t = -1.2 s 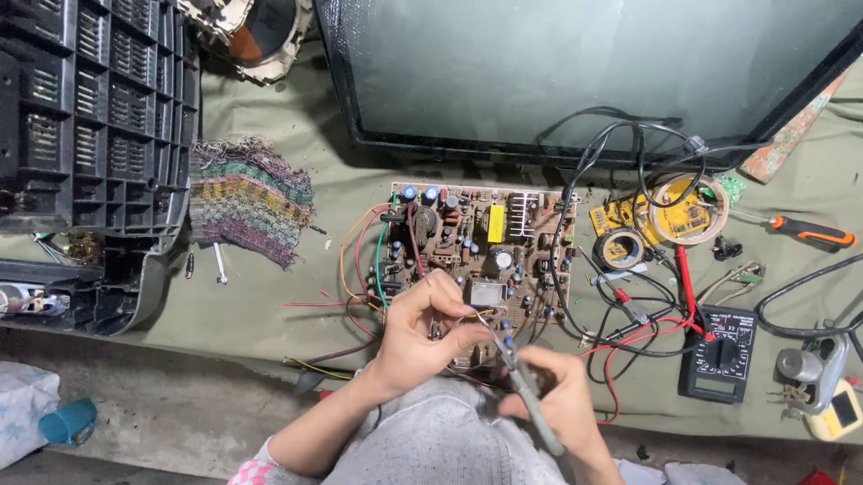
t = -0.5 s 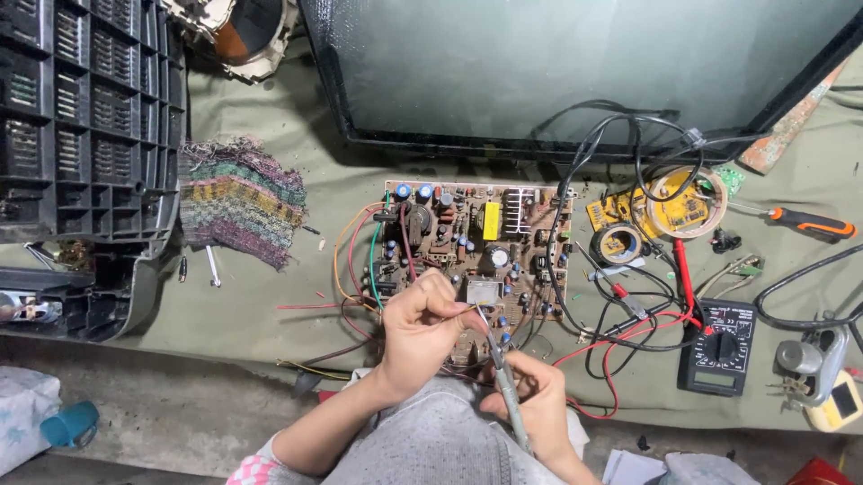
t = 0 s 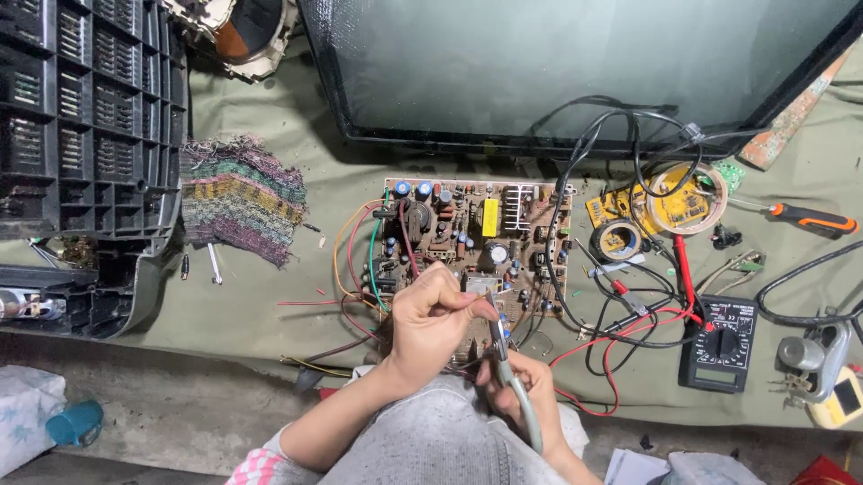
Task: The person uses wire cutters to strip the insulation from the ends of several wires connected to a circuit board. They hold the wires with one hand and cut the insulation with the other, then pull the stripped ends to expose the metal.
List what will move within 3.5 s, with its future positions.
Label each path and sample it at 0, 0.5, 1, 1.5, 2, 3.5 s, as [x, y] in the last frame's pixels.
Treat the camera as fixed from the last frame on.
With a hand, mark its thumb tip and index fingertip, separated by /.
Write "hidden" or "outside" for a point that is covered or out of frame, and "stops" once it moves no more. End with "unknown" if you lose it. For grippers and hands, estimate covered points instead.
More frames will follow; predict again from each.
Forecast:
gray-handled scissors: [510, 380] [514, 376] [517, 383] [516, 393] [516, 388] [559, 349]
thin yellow wire: [488, 295] [497, 290] [489, 311] [487, 313] [487, 312] hidden
left hand: [490, 305]/[456, 315] [502, 304]/[467, 312] [499, 338]/[479, 322] [506, 354]/[461, 340] [497, 348]/[463, 305] [495, 325]/[433, 300]
right hand: [500, 401]/[482, 384] [505, 398]/[486, 382] [496, 421]/[490, 385] [525, 432]/[488, 402] [526, 431]/[487, 400] [565, 355]/[527, 373]

